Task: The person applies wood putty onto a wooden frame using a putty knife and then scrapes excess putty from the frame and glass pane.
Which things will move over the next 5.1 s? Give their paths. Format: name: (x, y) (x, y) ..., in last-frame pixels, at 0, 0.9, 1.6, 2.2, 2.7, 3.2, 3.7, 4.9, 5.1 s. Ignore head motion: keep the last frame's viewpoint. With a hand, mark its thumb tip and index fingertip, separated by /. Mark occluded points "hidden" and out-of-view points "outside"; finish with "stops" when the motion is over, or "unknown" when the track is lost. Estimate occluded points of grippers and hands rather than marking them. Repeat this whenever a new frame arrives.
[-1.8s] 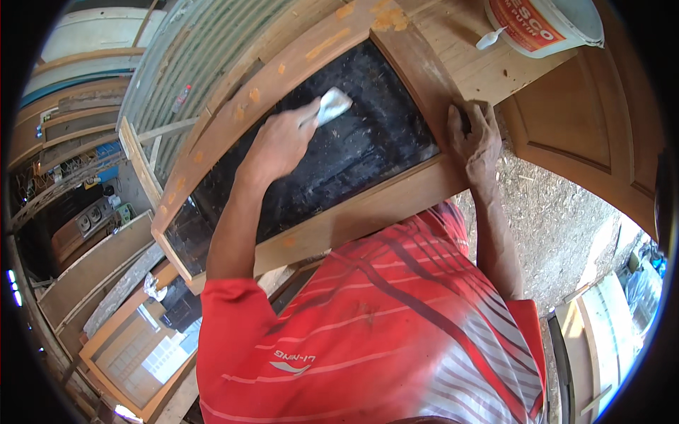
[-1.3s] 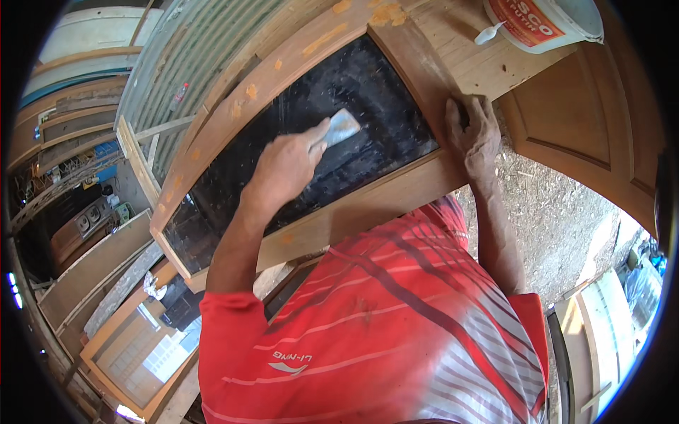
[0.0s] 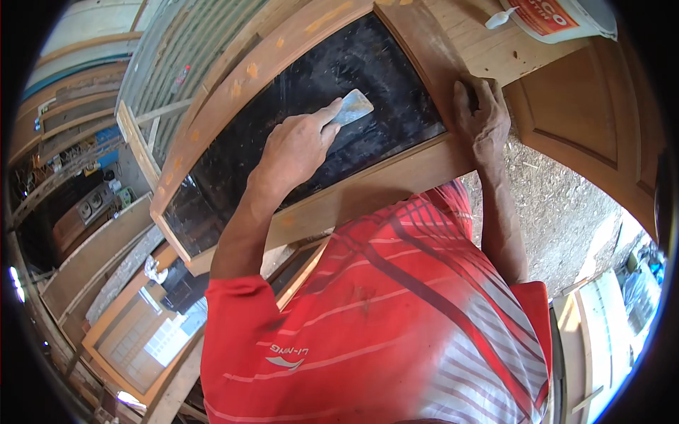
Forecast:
metal putty knife: (348, 110) (371, 134) (445, 153) (427, 162) (406, 125) (383, 95) (377, 98) (375, 121) (382, 144)
left hand: (329, 135)/(329, 111) (361, 152)/(359, 127) (388, 126)/(367, 92) (387, 126)/(370, 88) (377, 141)/(366, 104) (315, 106)/(288, 85) (320, 107)/(292, 87) stops
right hand: (459, 86)/(463, 79) (453, 115)/(459, 106) (448, 178)/(454, 124) (432, 195)/(436, 156) (423, 160)/(417, 132) (412, 121)/(403, 110) (405, 113)/(395, 105) (400, 140)/(383, 128) (404, 156)/(384, 143)

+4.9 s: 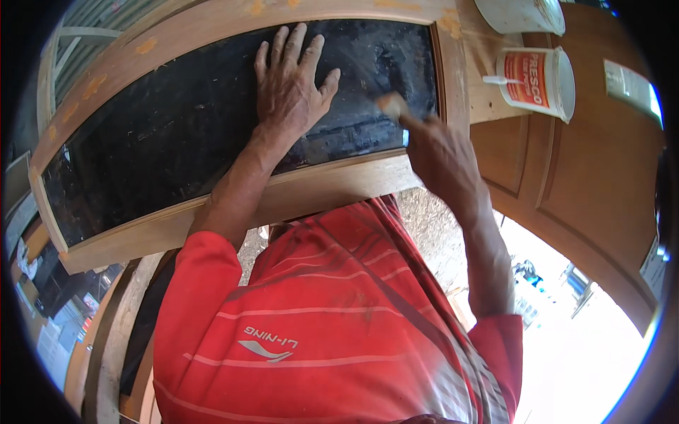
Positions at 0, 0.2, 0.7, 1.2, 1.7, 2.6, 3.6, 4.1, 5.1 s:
metal putty knife: (398, 110) (399, 132) (408, 137) (407, 144) (406, 137) (413, 141) (435, 130) (433, 123) (435, 122)
right hand: (420, 135)/(403, 119) (422, 150)/(401, 133) (431, 158)/(411, 138) (425, 174)/(415, 152) (424, 166)/(416, 148) (429, 164)/(419, 144) (450, 156)/(439, 137) (449, 154)/(438, 134) (442, 151)/(437, 130)

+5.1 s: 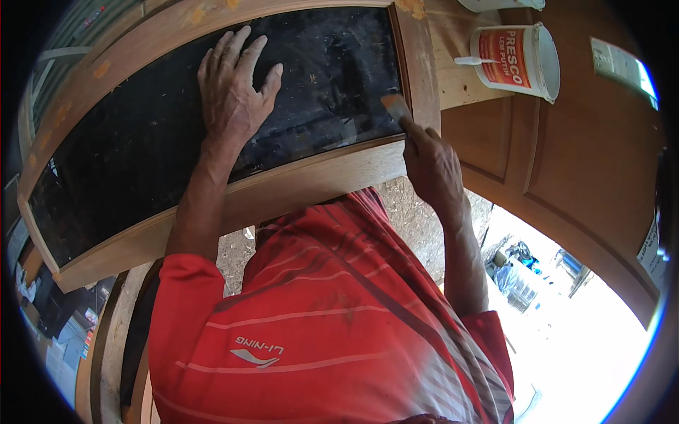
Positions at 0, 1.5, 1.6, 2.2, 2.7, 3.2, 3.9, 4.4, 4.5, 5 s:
metal putty knife: (400, 111) (403, 135) (395, 116) (393, 112) (398, 101) (392, 75) (393, 98) (387, 56) (386, 52) (386, 43)
left hand: (276, 66)/(263, 36) (274, 66)/(260, 37) (276, 65)/(261, 37) (277, 67)/(263, 37) (279, 67)/(265, 37) (277, 67)/(264, 38) (277, 69)/(265, 39) (241, 68)/(226, 35) (202, 81)/(183, 51) (101, 191)/(81, 191)
right hand: (410, 142)/(403, 119) (417, 158)/(414, 138) (412, 147)/(408, 130) (411, 137)/(407, 125) (414, 124)/(409, 112) (409, 98)/(406, 94) (406, 113)/(405, 103) (402, 79)/(400, 76) (401, 73)/(398, 73) (395, 56)/(395, 58)

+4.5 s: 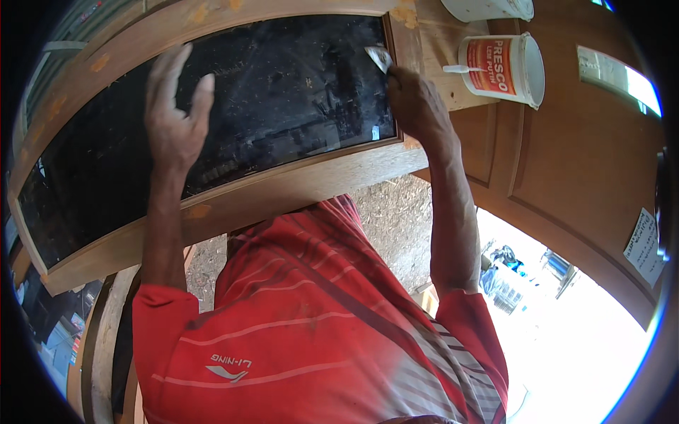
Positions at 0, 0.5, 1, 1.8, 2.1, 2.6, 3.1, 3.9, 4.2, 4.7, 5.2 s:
metal putty knife: (382, 60) (382, 51) (382, 28) (387, 97) (387, 119) (380, 65) (382, 57) (380, 94) (382, 120) (382, 118) (376, 111)
left hand: (204, 78)/(188, 46) (91, 186)/(70, 186) (95, 198)/(81, 200) (90, 200)/(76, 201) stops
right hand: (396, 81)/(392, 80) (390, 64)/(390, 66) (392, 44)/(391, 47) (399, 124)/(395, 106) (395, 144)/(393, 121) (392, 86)/(388, 74) (395, 78)/(393, 71) (397, 125)/(394, 103) (401, 145)/(394, 118) (403, 146)/(397, 122) (397, 137)/(392, 113)

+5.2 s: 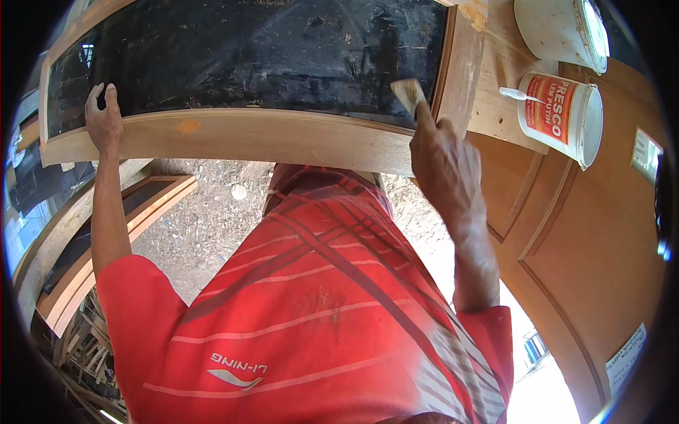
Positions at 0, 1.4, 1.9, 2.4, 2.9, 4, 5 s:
metal putty knife: (412, 99) (431, 90) (430, 77) (427, 104) (433, 74) (420, 47) (386, 81)
right hand: (425, 133)/(429, 108) (438, 126)/(443, 111) (443, 93)/(444, 93) (439, 129)/(440, 117) (450, 110)/(449, 102) (440, 84)/(431, 60) (412, 106)/(400, 74)

